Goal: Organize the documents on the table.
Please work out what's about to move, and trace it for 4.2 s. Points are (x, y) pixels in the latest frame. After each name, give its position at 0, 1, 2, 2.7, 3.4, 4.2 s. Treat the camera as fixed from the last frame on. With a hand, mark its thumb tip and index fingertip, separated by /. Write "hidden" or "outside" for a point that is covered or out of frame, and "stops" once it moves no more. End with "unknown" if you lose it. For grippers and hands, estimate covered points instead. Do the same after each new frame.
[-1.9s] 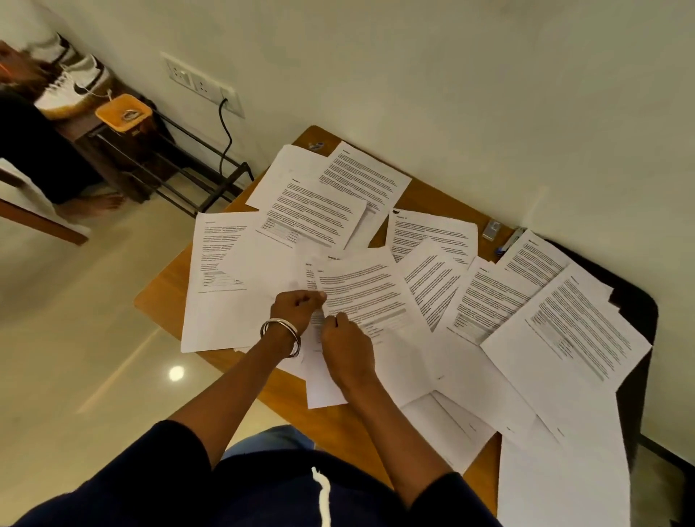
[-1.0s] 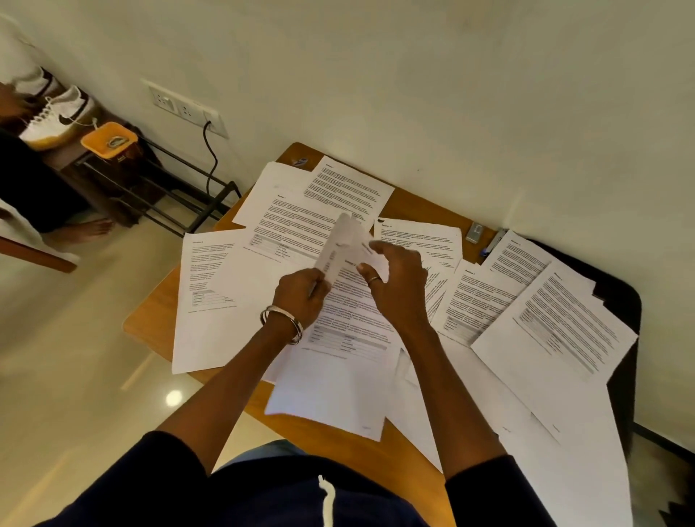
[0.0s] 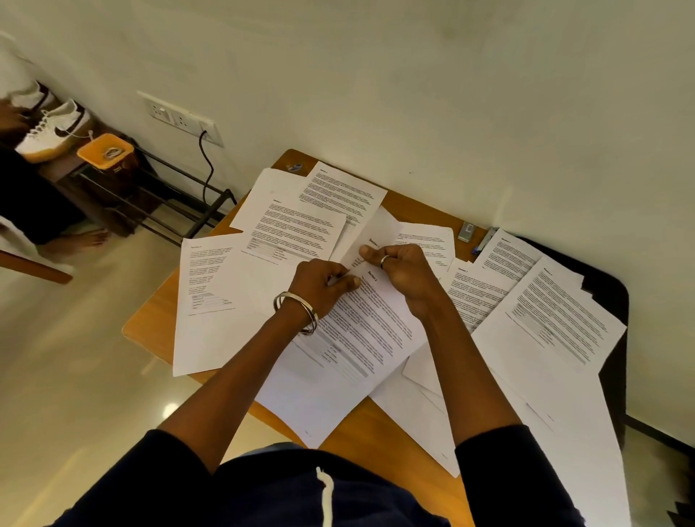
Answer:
printed title page with bold heading: (377, 230) (360, 226) (421, 264) (385, 274) (382, 285) (378, 288)
printed sheet with text and table: (339, 348) (337, 344) (336, 327) (298, 290) (302, 330) hidden
left hand: (357, 277)/(350, 284) (342, 256)/(338, 258) (286, 242)/(291, 248) (304, 237)/(304, 221) (342, 240)/(298, 178) (354, 293)/(353, 281)
right hand: (364, 249)/(360, 257) (427, 238)/(427, 241) (445, 285)/(448, 274) (426, 285)/(427, 275) (414, 288)/(425, 272) (423, 303)/(424, 289)

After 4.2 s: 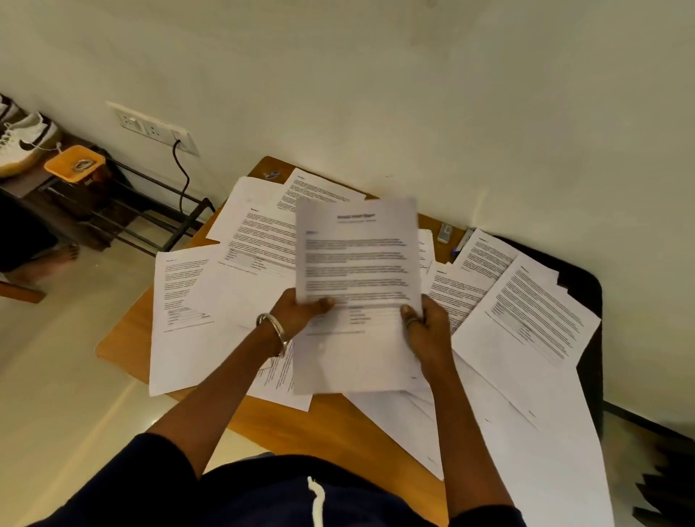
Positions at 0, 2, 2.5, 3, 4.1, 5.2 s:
printed title page with bold heading: (357, 296) (265, 282) (312, 284) (364, 287) (364, 267) (405, 298)
printed sheet with text and table: (527, 335) (527, 335) (490, 340) (455, 345) (415, 346) (418, 397)
left hand: (333, 301)/(331, 289) (273, 300)/(279, 299) unknown
right hand: (403, 307)/(404, 293) (417, 286)/(433, 270) unknown

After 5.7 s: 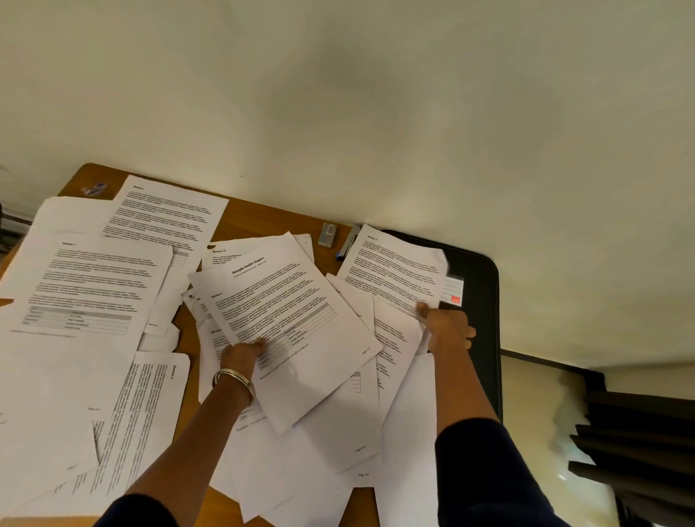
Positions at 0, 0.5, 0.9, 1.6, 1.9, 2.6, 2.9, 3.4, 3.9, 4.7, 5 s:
printed title page with bold heading: (285, 326) (289, 321) (262, 329) (262, 347) (261, 342) (256, 346) (244, 344) (229, 343) (203, 350) (169, 326) (138, 324)
printed sheet with text and table: (391, 285) (441, 186) (376, 384) (342, 436) (339, 437) (343, 431) (327, 431) (314, 452) (294, 452) (257, 427) (271, 409)
left hand: (264, 339)/(251, 337) (255, 338)/(261, 344) (244, 354)/(238, 335) (277, 403)/(254, 387) (275, 401)/(250, 386) (272, 401)/(247, 386) (255, 395)/(233, 370) (239, 405)/(221, 377) (214, 412)/(199, 379) (177, 385)/(170, 354) (103, 322)/(103, 314)
right hand: (419, 303)/(434, 316) (493, 215)/(509, 210) (424, 362)/(428, 352) (382, 397)/(390, 392) (377, 393)/(385, 391) (380, 326)/(384, 331) (390, 331)/(393, 333) (394, 347)/(393, 347) (368, 341)/(374, 344) (332, 348)/(335, 353) (328, 391)/(333, 385)

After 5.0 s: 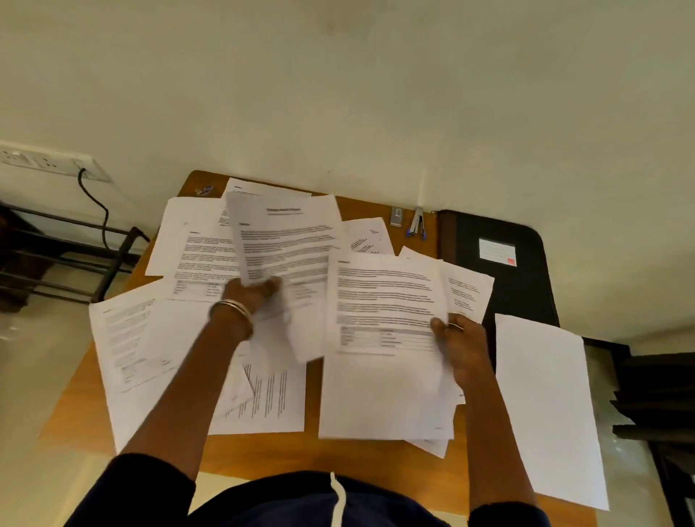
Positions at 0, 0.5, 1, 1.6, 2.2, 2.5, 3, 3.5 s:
printed title page with bold heading: (288, 277) (284, 276) (384, 332) (415, 298) (397, 321) (393, 293) (409, 381) (409, 379)
printed sheet with text and table: (389, 342) (407, 330) (450, 325) hidden hidden hidden hidden hidden
left hand: (270, 273)/(258, 272) (306, 278)/(320, 286) (352, 315)/(340, 287) (365, 315)/(343, 292) (351, 346)/(340, 334) (365, 326)/(356, 315) (387, 398)/(376, 386) (382, 395)/(375, 386)
right hand: (439, 319)/(442, 315) (436, 310)/(441, 306) (458, 308)/(452, 305) (452, 328)/(465, 301) (419, 353)/(430, 330) (438, 331)/(452, 305) (450, 389)/(460, 364) (453, 392)/(459, 368)

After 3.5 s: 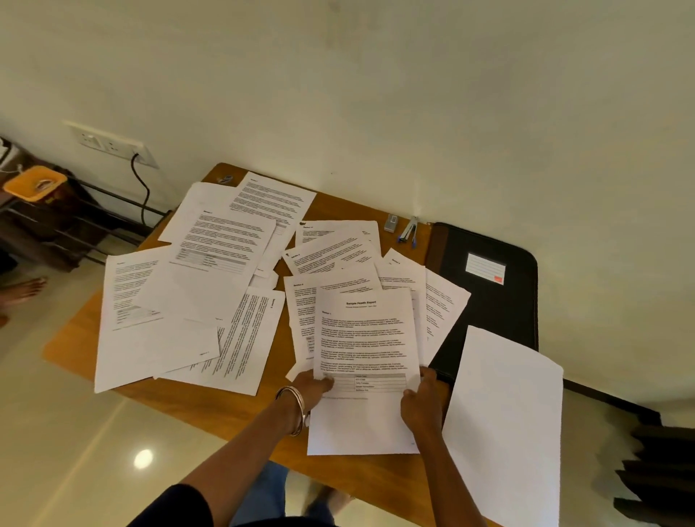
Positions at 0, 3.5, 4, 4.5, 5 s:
printed title page with bold heading: (365, 369) (229, 292) (229, 289) (227, 287) (207, 283)
printed sheet with text and table: (304, 315) hidden (372, 313) (381, 306) (385, 251)
left hand: (333, 378)/(332, 371) (232, 300)/(247, 309) (220, 293)/(236, 310) (224, 291)/(239, 307) (210, 295)/(228, 304)

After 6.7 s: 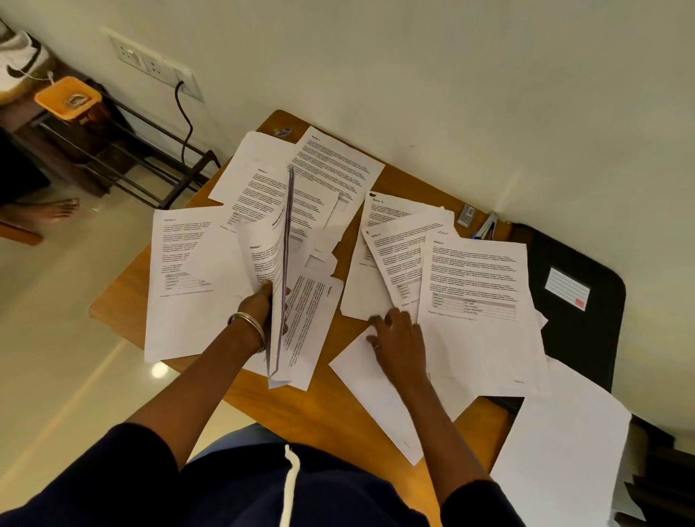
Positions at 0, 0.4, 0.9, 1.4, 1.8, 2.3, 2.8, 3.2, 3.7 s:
printed title page with bold heading: (271, 272) (276, 276) (283, 281) (310, 283) (307, 284) (300, 275) (328, 264) (366, 293) (383, 312)
printed sheet with text and table: (478, 315) (478, 315) (479, 316) (503, 306) (504, 308) (480, 318) (418, 318) (555, 360) (555, 360)
printed sheet with text and table: (493, 323) (493, 323) (493, 323) (493, 323) (493, 323) (493, 323) (493, 323) (480, 329) (493, 334)
printed sheet with black corner mark: (404, 266) (404, 266) (410, 267) (491, 283) (491, 280) (426, 236) stops
left hand: (275, 284)/(288, 297) (282, 289)/(291, 301) (283, 296)/(294, 311) (305, 293)/(312, 307) (306, 295)/(309, 309) (299, 283)/(304, 298) (330, 274)/(333, 290) (358, 293)/(361, 307) (348, 296)/(337, 307)
right hand: (368, 345)/(381, 325) (371, 364)/(386, 354) (398, 338)/(406, 312) (504, 338)/(514, 331) (509, 337)/(516, 325) (376, 366)/(385, 337) (393, 349)/(417, 327) (404, 372)/(428, 348) (525, 365)/(532, 372)

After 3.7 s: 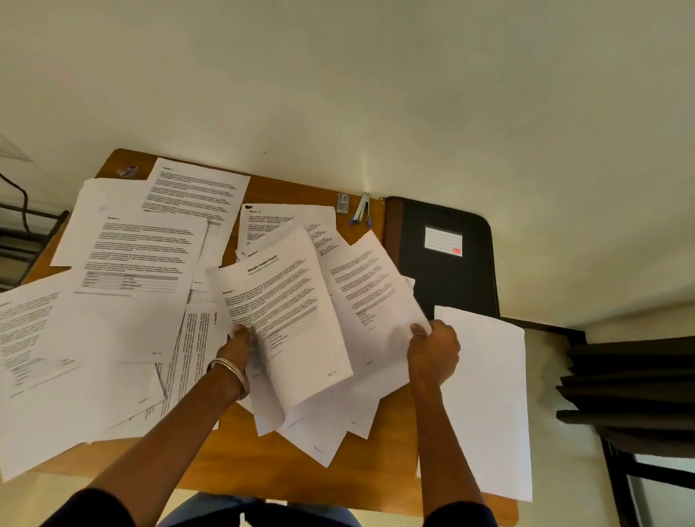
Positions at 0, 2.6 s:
printed title page with bold heading: (288, 321) (311, 324)
printed sheet with text and table: (375, 306) (430, 277)
left hand: (243, 318)/(241, 332) (271, 321)/(258, 316)
right hand: (419, 323)/(430, 326) (487, 214)/(487, 213)

